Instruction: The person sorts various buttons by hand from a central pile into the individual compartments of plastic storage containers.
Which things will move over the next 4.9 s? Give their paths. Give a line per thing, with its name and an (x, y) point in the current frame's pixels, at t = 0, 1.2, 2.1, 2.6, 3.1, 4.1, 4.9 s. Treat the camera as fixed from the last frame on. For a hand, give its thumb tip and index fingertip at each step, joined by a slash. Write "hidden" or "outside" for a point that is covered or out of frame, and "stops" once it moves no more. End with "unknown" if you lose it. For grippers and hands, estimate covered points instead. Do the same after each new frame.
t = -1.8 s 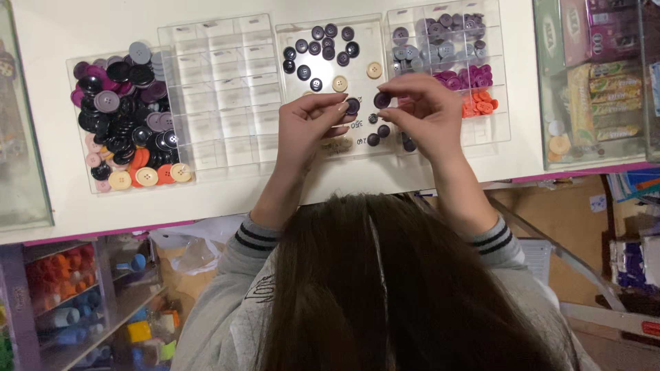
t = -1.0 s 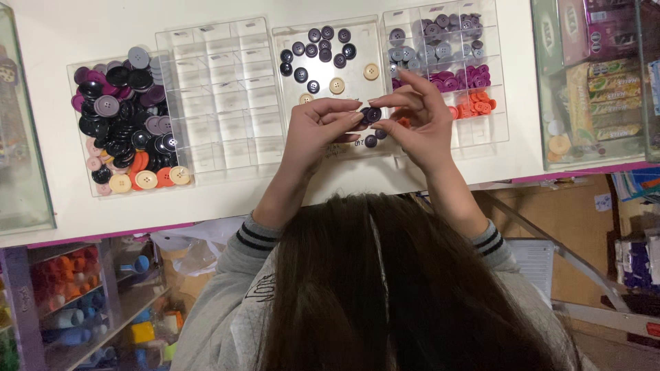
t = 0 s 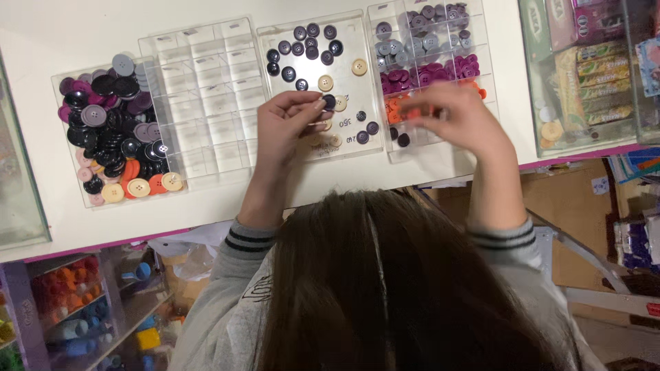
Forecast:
dark purple button: (328, 102) (288, 107) (350, 97) (373, 100) (375, 95) (254, 102) (309, 96)
dark purple button: (327, 58) (305, 63) (358, 96) (378, 100) (412, 132) hidden hidden
dark purple button: (311, 53) (311, 53) (311, 53) (311, 53) (311, 53) (301, 62) (323, 88)
left hand: (324, 104)/(318, 95) (282, 108)/(283, 103) (345, 102)/(343, 92) (372, 108)/(367, 96) (372, 100)/(367, 89) (251, 106)/(246, 92) (315, 106)/(306, 81)
right hand: (402, 126)/(397, 107) (313, 69)/(310, 65) (361, 97)/(366, 92) (379, 103)/(384, 94) (421, 133)/(420, 121) (303, 63)/(304, 53) (329, 87)/(331, 84)

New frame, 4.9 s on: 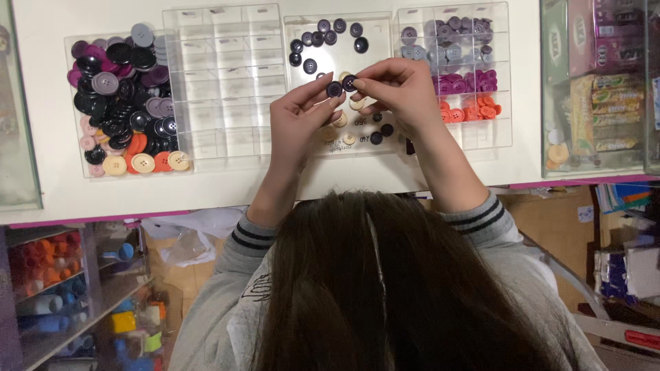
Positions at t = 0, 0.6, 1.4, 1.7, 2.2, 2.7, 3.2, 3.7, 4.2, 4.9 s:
dark purple button: (334, 90) (366, 89) (386, 100) (388, 95) (318, 86) (291, 94) (304, 92) (333, 84) (351, 87) (353, 94)
dark purple button: (350, 82) (372, 87) (405, 97) (432, 140) hidden hidden hidden hidden hidden hidden
dark purple button: (356, 30) (356, 30) (356, 30) (356, 30) (356, 30) (349, 38) (343, 48) (362, 75) (365, 90) (367, 94)
left hand: (340, 100)/(332, 74) (362, 98)/(363, 79) (381, 104)/(382, 90) (381, 95)/(381, 86) (313, 90)/(315, 83) (286, 101)/(287, 92) (299, 98)/(301, 90) (328, 84)/(329, 77) (332, 79)/(347, 78) (347, 96)/(347, 86)
right hand: (355, 83)/(357, 80) (373, 89)/(377, 84) (405, 102)/(409, 94) (438, 140)/(432, 132) (364, 42)/(369, 37) (376, 35)/(360, 28) (344, 55)/(343, 51) (363, 75)/(350, 61) (389, 72)/(357, 68) (373, 93)/(370, 73)

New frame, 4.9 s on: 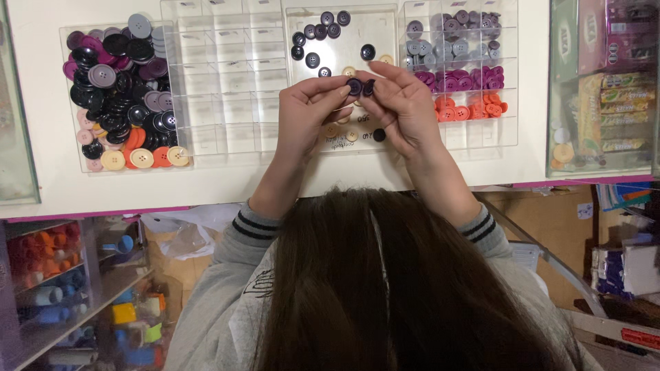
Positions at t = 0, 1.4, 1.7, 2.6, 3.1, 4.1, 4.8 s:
dark purple button: (354, 88) (362, 107) (361, 107) (361, 89) (341, 79) (431, 121) (301, 81)
dark purple button: (368, 88) (366, 107) (364, 107) (365, 89) (391, 100) (438, 120) hidden
left hand: (347, 90)/(348, 79) (364, 112)/(365, 92) (362, 110)/(365, 93) (366, 102)/(367, 74) (338, 91)/(355, 79) (431, 117)/(433, 121) (300, 84)/(297, 87)
right hand: (374, 87)/(372, 67) (371, 99)/(371, 97) (362, 118)/(372, 95) (445, 67)/(410, 64) (444, 60)/(409, 66) (435, 124)/(445, 113) (353, 24)/(339, 18)

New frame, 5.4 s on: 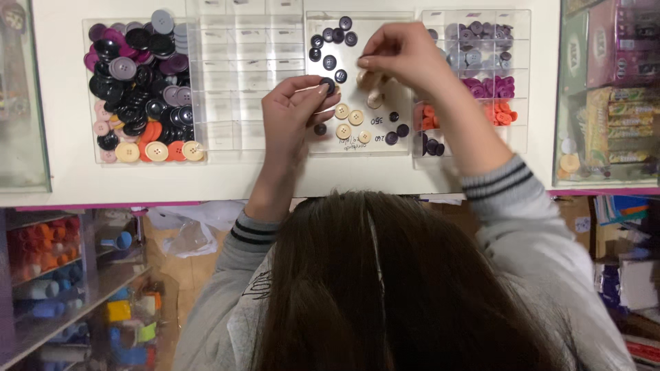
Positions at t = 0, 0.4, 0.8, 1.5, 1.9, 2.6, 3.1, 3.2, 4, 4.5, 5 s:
dark purple button: (327, 87) (349, 90) (359, 95) (367, 101) (357, 93) (373, 103) (385, 109) (383, 110) (397, 98) (339, 88) (315, 83)
dark purple button: (363, 63) (370, 89) (374, 93) (370, 102) (372, 94) (376, 103) (387, 109) (387, 111) (440, 135) hidden hidden
left hand: (327, 86)/(325, 81) (347, 87)/(346, 86) (353, 84)/(369, 76) (364, 88)/(370, 81) (317, 68)/(369, 74) (347, 84)/(382, 91) (382, 116)/(396, 103) (384, 122)/(395, 106) (392, 94)/(400, 92) (336, 89)/(339, 81) (312, 83)/(310, 70)
right hand: (362, 64)/(367, 61) (373, 86)/(375, 83) (378, 89)/(379, 83) (403, 84)/(402, 77) (410, 83)/(403, 75) (373, 107)/(379, 89) (384, 114)/(407, 94) (388, 114)/(416, 92) (436, 143)/(443, 122) (373, 48)/(375, 38) (349, 47)/(352, 44)

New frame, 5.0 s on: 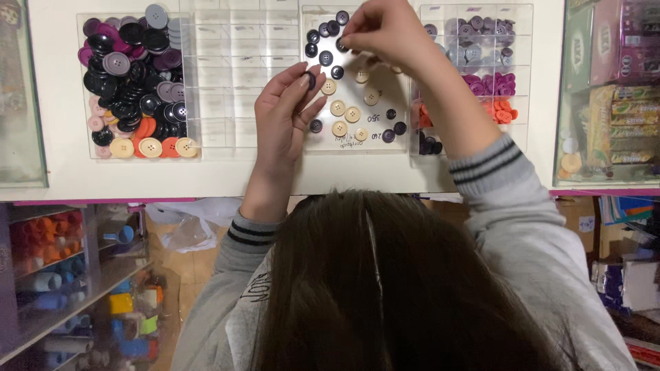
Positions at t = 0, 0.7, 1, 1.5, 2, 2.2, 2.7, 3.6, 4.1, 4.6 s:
dark purple button: (309, 80) (349, 93) (363, 93) (367, 102) (372, 106) (372, 105) (377, 109) (384, 116) (401, 131) (378, 92)
dark purple button: (342, 44) (363, 92) (370, 92) (379, 98) (388, 101) (388, 100) (395, 105) (390, 116) (403, 131) (439, 140)
left hand: (306, 81)/(305, 67) (326, 69)/(364, 68) (357, 82)/(377, 70) (366, 86)/(385, 79) (349, 75)/(392, 85) (339, 71)/(393, 82) (339, 73)/(397, 88) (376, 110)/(386, 87) (400, 146)/(405, 114) (376, 99)/(383, 81)
right hand: (344, 43)/(348, 40) (366, 83)/(364, 81) (387, 76)/(387, 78) (385, 102)/(382, 95) (389, 106)/(395, 90) (405, 101)/(415, 82) (390, 114)/(401, 96) (380, 122)/(391, 103) (395, 137)/(425, 130) (439, 143)/(444, 114)

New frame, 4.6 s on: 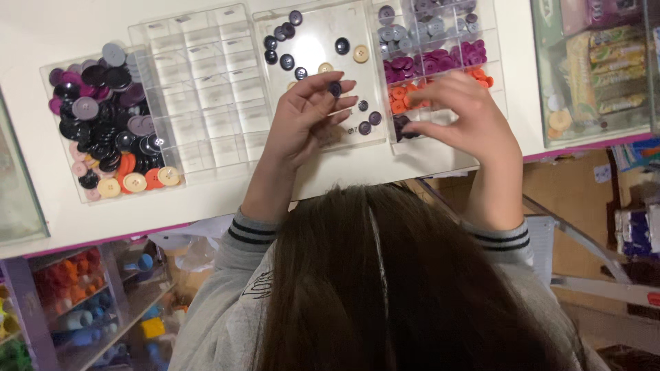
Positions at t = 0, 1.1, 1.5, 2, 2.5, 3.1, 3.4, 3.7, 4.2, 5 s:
dark purple button: (335, 89) (293, 101) (279, 105) (276, 101) (296, 98) (311, 102) (322, 99) (326, 100) (337, 107) (351, 92)
dark purple button: (288, 30) (280, 33) (282, 37) (295, 41) (310, 91) (329, 97) (324, 99) (326, 99) (338, 107) (412, 129)
left hand: (333, 96)/(339, 76) (281, 100)/(287, 83) (270, 93)/(287, 74) (242, 87)/(283, 70) (241, 78)/(312, 71) (255, 75)/(334, 74) (265, 71)/(341, 76) (283, 74)/(346, 72) (344, 122)/(345, 100) (352, 100)/(354, 94)
right hand: (406, 129)/(405, 99) (286, 33)/(275, 22) (284, 43)/(280, 34) (302, 46)/(296, 31) (319, 93)/(316, 66) (334, 107)/(339, 64) (329, 107)/(334, 68) (328, 106)/(330, 79) (338, 120)/(358, 84) (415, 138)/(418, 126)

